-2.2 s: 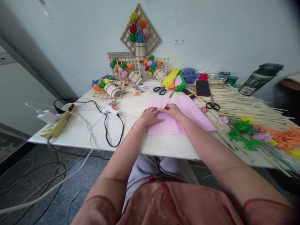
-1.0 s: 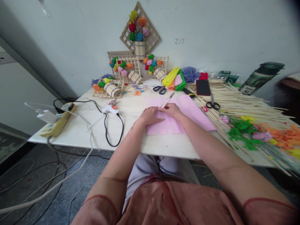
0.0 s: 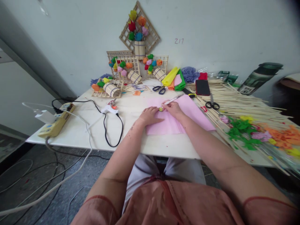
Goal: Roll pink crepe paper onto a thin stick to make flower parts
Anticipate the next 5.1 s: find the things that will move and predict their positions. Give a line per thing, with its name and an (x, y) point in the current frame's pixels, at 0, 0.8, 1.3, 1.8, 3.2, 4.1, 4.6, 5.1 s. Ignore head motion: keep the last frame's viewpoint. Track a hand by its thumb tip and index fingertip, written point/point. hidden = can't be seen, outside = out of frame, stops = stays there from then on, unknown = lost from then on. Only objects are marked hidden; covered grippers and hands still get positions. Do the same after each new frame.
white pen-like stick: (172, 100) (168, 113) (175, 109) (176, 109) (171, 113) (172, 112) (169, 113) (172, 111)
left hand: (163, 120)/(160, 109) (163, 120)/(159, 110) (163, 120)/(154, 106) (169, 121)/(165, 110) (170, 122)/(165, 112) (169, 122)/(164, 112) (168, 117)/(166, 109) (169, 117)/(166, 110)
right hand: (162, 105)/(161, 104) (164, 108)/(159, 107) (171, 105)/(168, 101) (172, 106)/(168, 101) (167, 107)/(164, 105) (166, 108)/(164, 105) (166, 109)/(164, 106) (169, 108)/(167, 105)

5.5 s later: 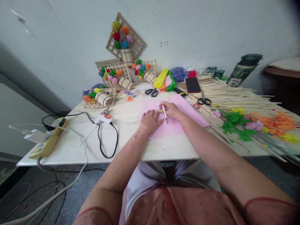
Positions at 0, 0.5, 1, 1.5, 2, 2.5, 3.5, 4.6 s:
white pen-like stick: (165, 114) (165, 114) (164, 114) (174, 99) (172, 101) (168, 100) (167, 101) (166, 102)
right hand: (160, 111)/(159, 107) (159, 112)/(159, 108) (159, 112)/(158, 108) (164, 99)/(163, 101) (161, 105)/(160, 104) (159, 106)/(160, 107) stops

